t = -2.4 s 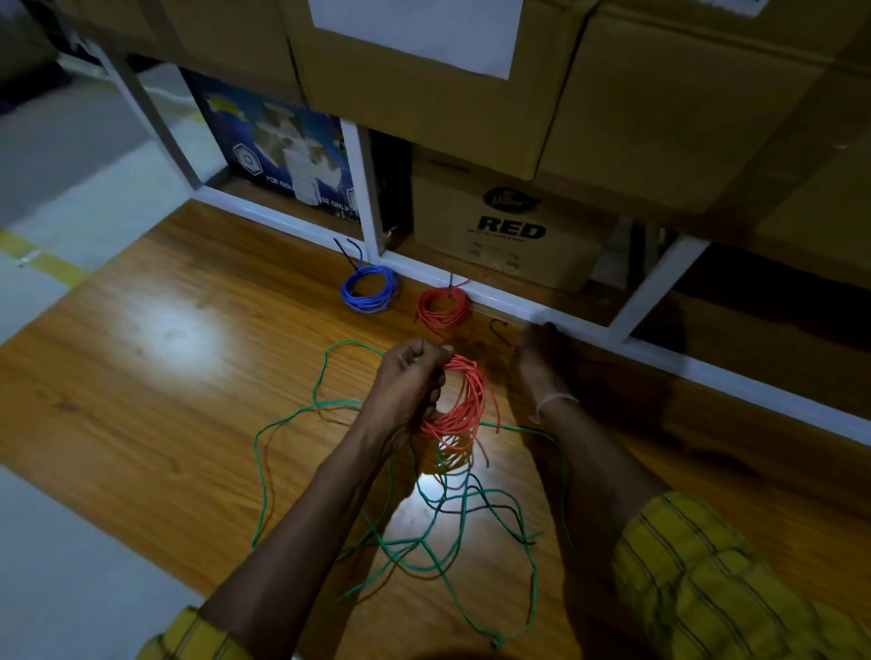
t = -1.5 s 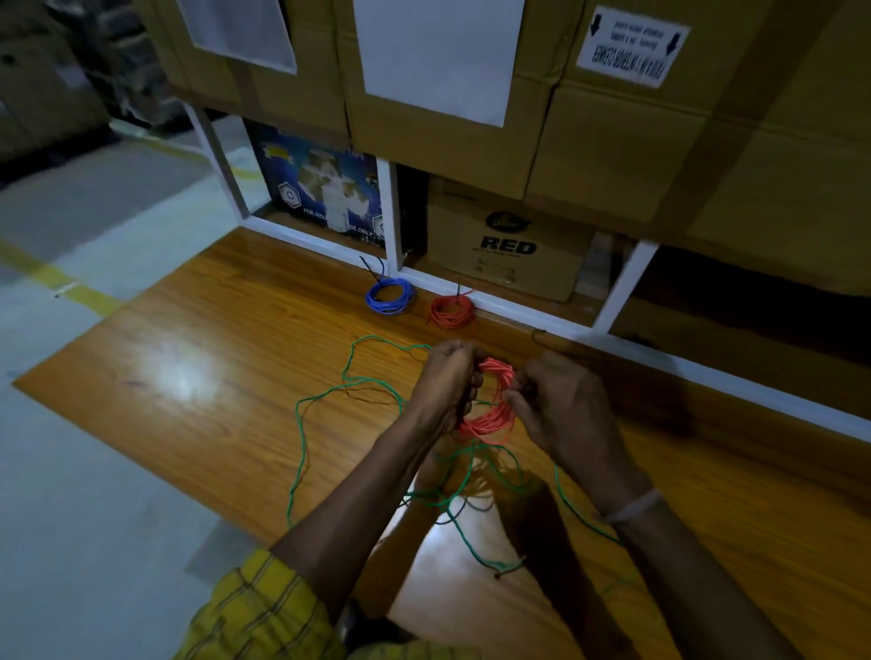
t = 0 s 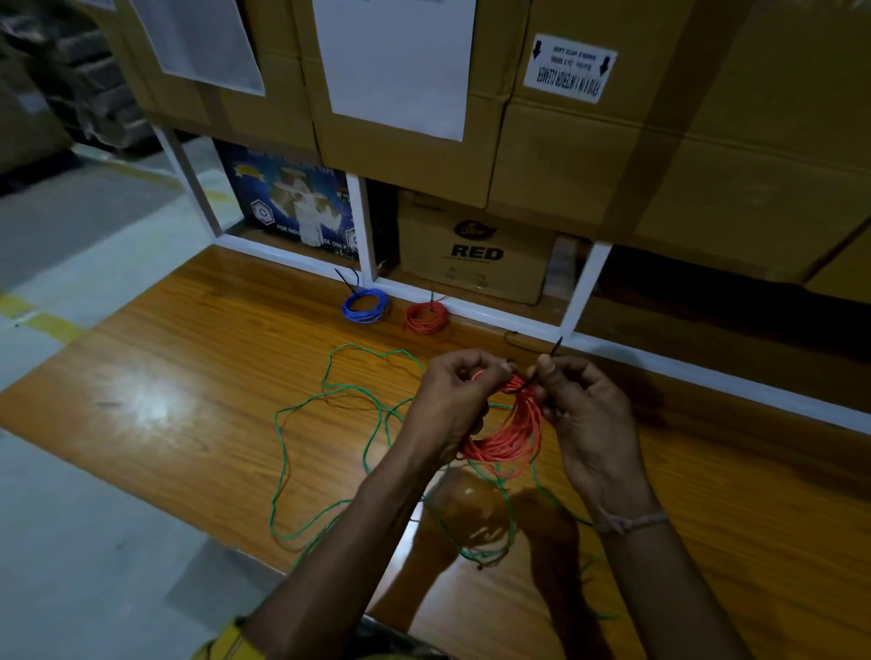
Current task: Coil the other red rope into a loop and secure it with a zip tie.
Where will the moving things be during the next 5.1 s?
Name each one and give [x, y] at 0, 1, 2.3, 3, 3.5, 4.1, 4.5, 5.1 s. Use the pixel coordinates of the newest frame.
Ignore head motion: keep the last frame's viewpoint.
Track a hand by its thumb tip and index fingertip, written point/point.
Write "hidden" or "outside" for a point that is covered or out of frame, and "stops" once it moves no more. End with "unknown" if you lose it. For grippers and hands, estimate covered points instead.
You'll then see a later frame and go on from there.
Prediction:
large red rope coil: [509, 422] [531, 391] [530, 386] [531, 389] [526, 382] [521, 385] [513, 390] [503, 396]
black zip tie: [543, 365] [546, 345] [541, 343] [546, 356] [545, 359] [544, 360] [536, 352] [528, 342]
left hand: [506, 367]/[506, 382] [530, 339]/[529, 343] [533, 342]/[533, 339] [537, 353]/[542, 348] [533, 352]/[540, 346] [535, 359]/[543, 352] [524, 361]/[528, 354] [504, 349]/[504, 354]
right hand: [540, 366]/[542, 368] [561, 353]/[563, 353] [555, 354]/[556, 355] [559, 361]/[558, 362] [554, 366]/[552, 366] [556, 363]/[553, 366] [546, 347]/[542, 342] [552, 316]/[547, 323]

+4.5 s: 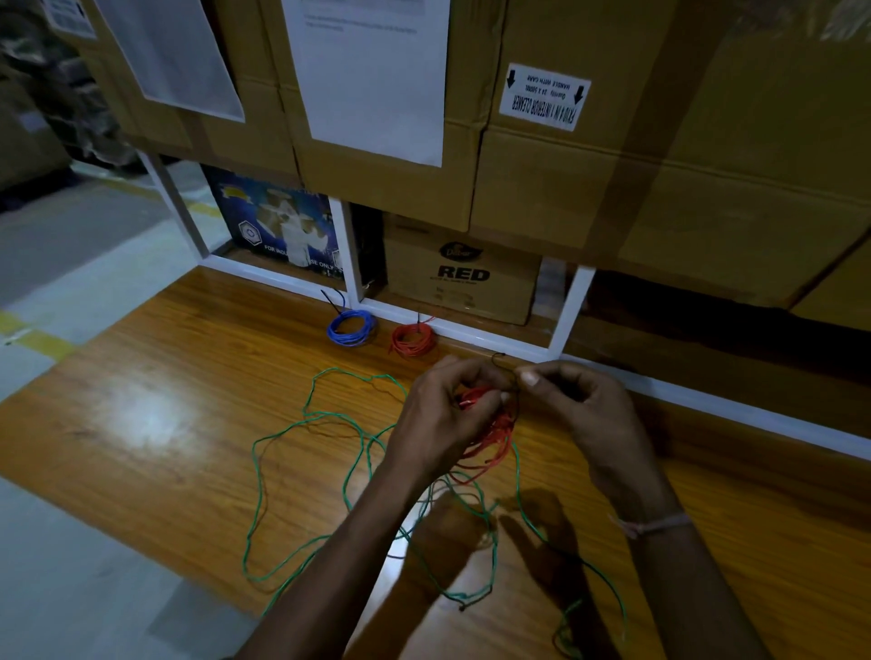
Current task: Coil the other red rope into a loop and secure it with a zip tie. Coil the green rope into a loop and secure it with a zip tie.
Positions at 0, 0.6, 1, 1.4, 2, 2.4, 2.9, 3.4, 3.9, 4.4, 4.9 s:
large red rope coil: [490, 425] [481, 431] [473, 429] [455, 414] [464, 353] [456, 357] stops
green rope: [361, 484] [361, 484] [361, 484] [361, 484] [361, 484] [361, 484] [367, 505] [352, 497] [296, 482] [316, 491] [342, 481]
black zip tie: [516, 382] [508, 373] [486, 385] [456, 353] [485, 320] [484, 328] stops
left hand: [501, 395]/[504, 388] [480, 382]/[481, 386] [463, 380]/[460, 391] [449, 372]/[444, 382] [397, 344]/[406, 344] [383, 382]/[390, 380] [354, 453]/[365, 444] [429, 500]/[411, 496] [428, 514]/[436, 498] [430, 408]/[434, 383] [428, 358]/[455, 373]
right hand: [524, 379]/[520, 374] [530, 348]/[525, 354] [504, 360]/[501, 369] [475, 389]/[488, 380] [490, 342]/[486, 352] [478, 386]/[484, 380] [475, 441]/[462, 431] [496, 497]/[496, 492] [437, 466]/[435, 474] [485, 425]/[480, 417] [483, 410]/[475, 427]

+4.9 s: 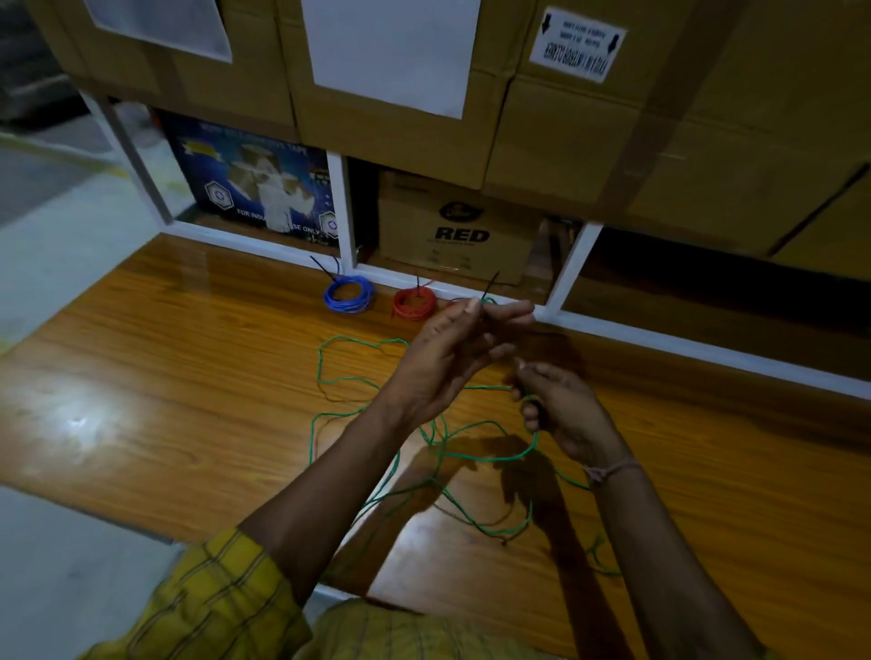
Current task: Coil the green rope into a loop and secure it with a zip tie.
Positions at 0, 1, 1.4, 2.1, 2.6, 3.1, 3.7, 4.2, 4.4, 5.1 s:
green rope: [449, 429] [515, 399] [505, 372] [497, 403] [482, 350] [488, 406] [476, 343] [491, 383] [491, 386] [454, 321]
left hand: [477, 313]/[506, 326] [526, 360]/[543, 382] [505, 314]/[517, 327] [498, 368]/[521, 385] [474, 318]/[495, 320] [489, 374]/[505, 387] [468, 313]/[493, 316] [488, 353]/[504, 363] [491, 356]/[515, 370] [451, 304]/[467, 284]
right hand: [518, 363]/[512, 379] [580, 328]/[564, 344] [493, 408]/[481, 429] [551, 326]/[541, 345] [465, 465]/[458, 489] [565, 316]/[547, 342] [450, 451]/[447, 476] [592, 316]/[567, 338] [563, 307]/[552, 328] [472, 470]/[468, 462]

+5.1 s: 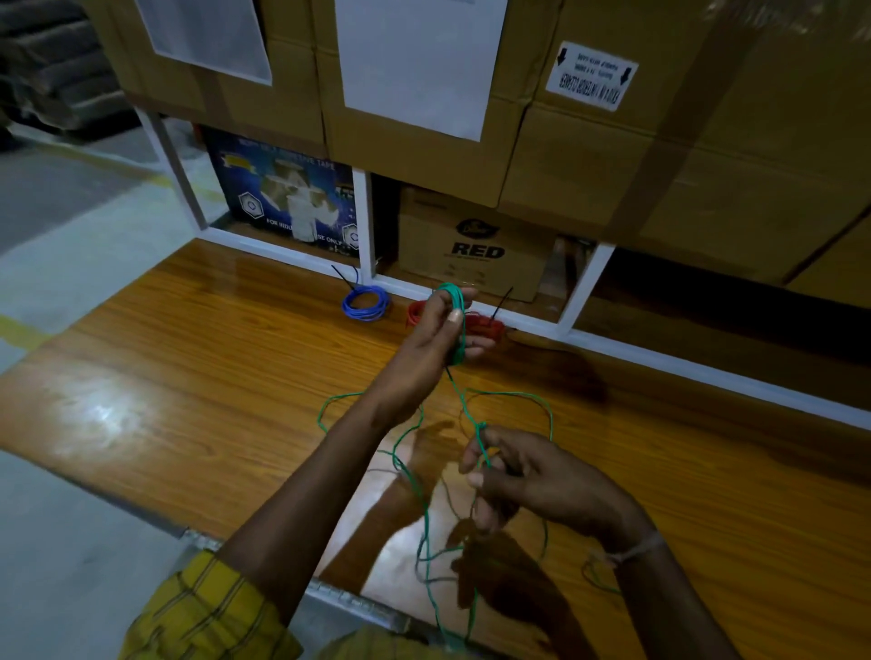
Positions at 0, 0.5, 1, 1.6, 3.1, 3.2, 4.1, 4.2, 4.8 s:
green rope: [457, 327] [474, 393] [463, 329] [471, 379] [473, 361] [468, 342] [489, 423] [490, 407] [467, 392]
left hand: [460, 314]/[477, 296] [476, 384]/[498, 383] [463, 307]/[497, 306] [482, 363]/[505, 368] [478, 345]/[521, 355] [472, 325]/[516, 328] [496, 404]/[526, 414] [492, 390]/[529, 397] [470, 379]/[488, 371]
right hand: [471, 475]/[469, 468] [558, 354]/[546, 374] [455, 430]/[445, 456] [594, 326]/[566, 340] [509, 370]/[498, 378] [481, 390]/[470, 413] [538, 356]/[534, 368] [517, 376]/[511, 382] [503, 440]/[509, 451]

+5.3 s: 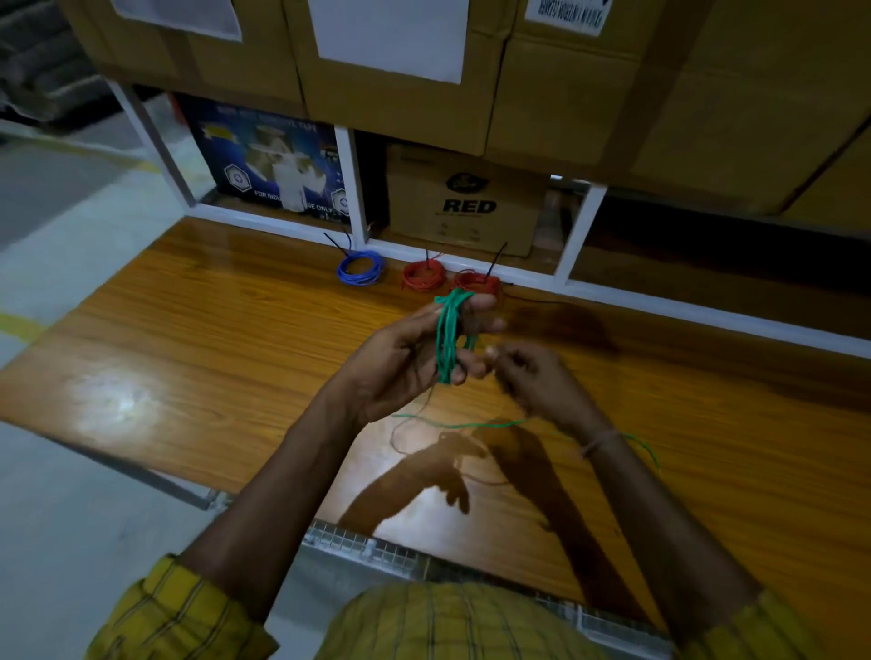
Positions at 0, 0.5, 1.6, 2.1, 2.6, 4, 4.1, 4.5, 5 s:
green rope: [449, 335] [451, 295] [457, 292] [489, 375] [486, 312] [453, 323] [465, 343] [483, 347] [471, 326]
left hand: [449, 315]/[492, 311] [466, 287]/[471, 278] [459, 279]/[482, 266] [496, 361]/[525, 360] [480, 287]/[509, 282] [470, 325]/[475, 325] [471, 338]/[478, 345] [480, 326]/[514, 339] [426, 290]/[455, 308]
right hand: [492, 347]/[490, 371] [465, 417]/[467, 393] [461, 450]/[452, 448] [561, 304]/[562, 314] [469, 402]/[454, 401] [510, 361]/[505, 376] [534, 333]/[532, 348] [528, 311]/[531, 313] [511, 342]/[515, 327]

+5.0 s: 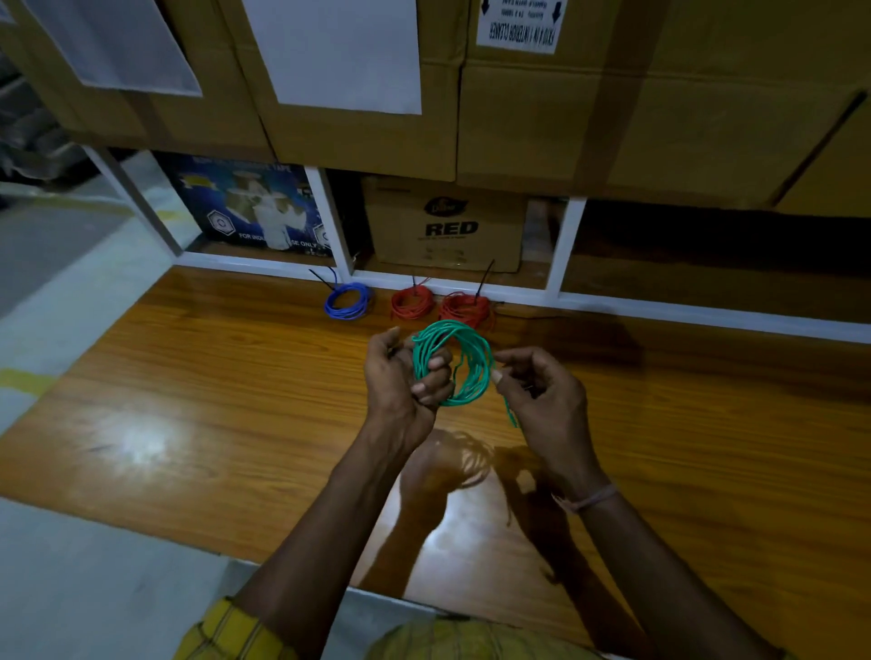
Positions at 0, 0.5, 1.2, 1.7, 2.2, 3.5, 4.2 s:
green rope: [453, 363] [459, 366] [441, 337] [444, 342] [452, 360] [463, 373] [454, 363]
black zip tie: [517, 317] [517, 317] [507, 309] [505, 312] [499, 315] [458, 374] [454, 350]
left hand: [404, 330]/[433, 348] [433, 330]/[444, 353] [436, 308]/[437, 325] [435, 310]/[437, 328] [438, 317]/[446, 333] [448, 323]/[457, 348] [438, 318]/[443, 328]
right hand: [497, 376]/[499, 359] [491, 376]/[494, 357] [522, 312]/[516, 311] [520, 321]/[515, 322] [522, 325]/[517, 321] [468, 378]/[480, 382] [472, 350]/[480, 352]

